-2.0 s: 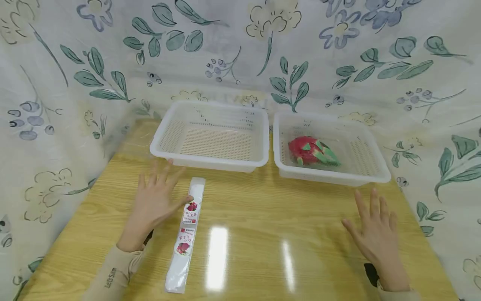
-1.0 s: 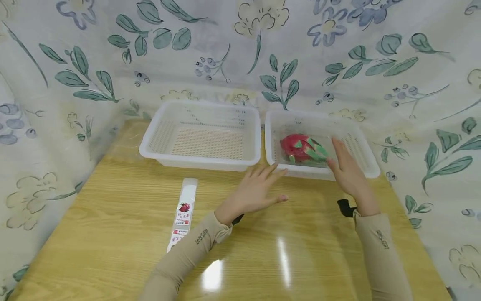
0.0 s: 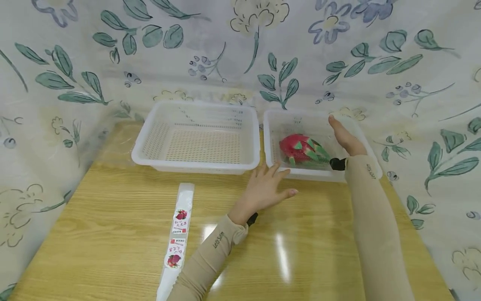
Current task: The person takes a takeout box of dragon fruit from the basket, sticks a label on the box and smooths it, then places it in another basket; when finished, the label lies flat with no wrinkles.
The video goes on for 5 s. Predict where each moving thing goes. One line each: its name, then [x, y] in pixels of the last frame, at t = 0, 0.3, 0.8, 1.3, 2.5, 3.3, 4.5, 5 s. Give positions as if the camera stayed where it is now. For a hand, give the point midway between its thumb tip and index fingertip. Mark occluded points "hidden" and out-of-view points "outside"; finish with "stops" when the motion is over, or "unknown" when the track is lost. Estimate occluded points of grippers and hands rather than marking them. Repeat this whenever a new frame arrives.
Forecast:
clear plastic takeout box of dragon fruit: [307, 150] [307, 150] [307, 150] [307, 150] [311, 145] [328, 141] [249, 205] [248, 220]
right hand: [325, 116] [321, 126] [321, 137] [317, 140] [338, 129] [363, 129] [286, 192] [282, 208]

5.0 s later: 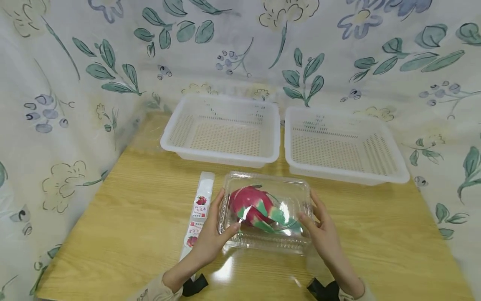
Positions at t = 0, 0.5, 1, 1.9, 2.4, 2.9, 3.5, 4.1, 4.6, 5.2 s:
white label backing strip: [196, 222] [196, 222] [196, 222] [196, 222] [191, 222] [187, 222] [182, 216] [189, 231] [227, 240] [228, 241]
dragon fruit label sticker: [199, 207] [199, 207] [199, 207] [199, 207] [196, 206] [190, 206] [187, 198] [204, 203] [244, 211] [246, 213]
left hand: [226, 205] [227, 206] [228, 209] [204, 200] [189, 206] [184, 207] [184, 200] [201, 202] [240, 207] [245, 209]
right hand: [300, 201] [297, 203] [298, 208] [297, 211] [295, 211] [294, 212] [294, 213] [298, 200] [254, 206] [250, 199]

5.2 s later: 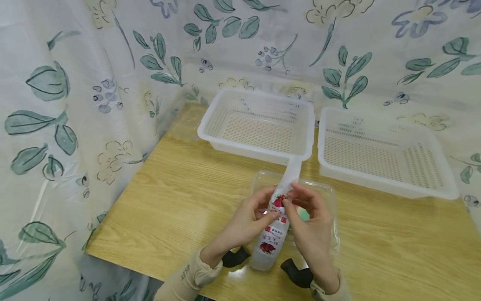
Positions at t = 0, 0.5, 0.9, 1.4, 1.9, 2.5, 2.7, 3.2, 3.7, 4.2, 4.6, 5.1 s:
white label backing strip: [275, 223] [273, 218] [258, 211] [231, 204] [225, 206] [235, 205] stops
dragon fruit label sticker: [279, 207] [274, 210] [259, 211] [241, 218] [267, 212] [294, 203] [297, 200] [296, 200] [304, 194] [303, 198] [303, 201] [302, 205]
left hand: [277, 202] [272, 200] [253, 188] [225, 175] [219, 171] [222, 173] [228, 168] [281, 173] [308, 191] [309, 194] [312, 199] [302, 210]
right hand: [284, 193] [277, 195] [262, 202] [245, 219] [271, 205] [295, 191] [296, 189] [293, 189] [295, 192] [294, 189] [300, 189] [298, 197]

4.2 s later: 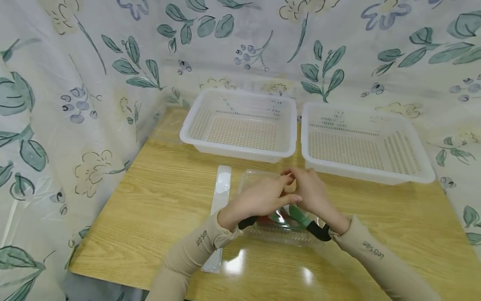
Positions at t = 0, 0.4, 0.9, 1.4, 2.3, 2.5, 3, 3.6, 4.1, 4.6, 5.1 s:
clear plastic takeout box of dragon fruit: [277, 213] [277, 213] [277, 213] [277, 213] [277, 213] [277, 213] [280, 206] [280, 208] [276, 204] [276, 193] [273, 166]
dragon fruit label sticker: [287, 194] [287, 197] [287, 201] [281, 201] [281, 201] [281, 201] [281, 203] [278, 203] [274, 198] [272, 186] [270, 157]
left hand: [292, 191] [296, 195] [287, 207] [268, 223] [267, 220] [265, 212] [251, 198] [244, 196] [243, 194] [240, 181] [230, 147]
right hand: [278, 187] [284, 186] [283, 193] [279, 200] [299, 204] [303, 199] [309, 199] [312, 202] [307, 196] [311, 183] [312, 158]

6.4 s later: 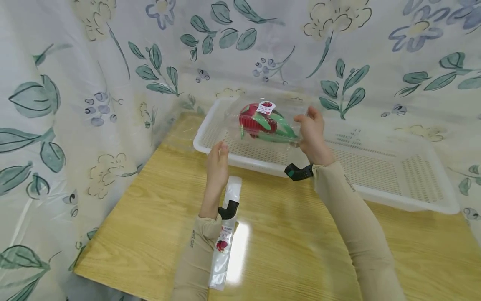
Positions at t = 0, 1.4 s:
clear plastic takeout box of dragon fruit: [267, 124] [253, 136]
dragon fruit label sticker: [265, 108] [251, 127]
right hand: [299, 113] [271, 128]

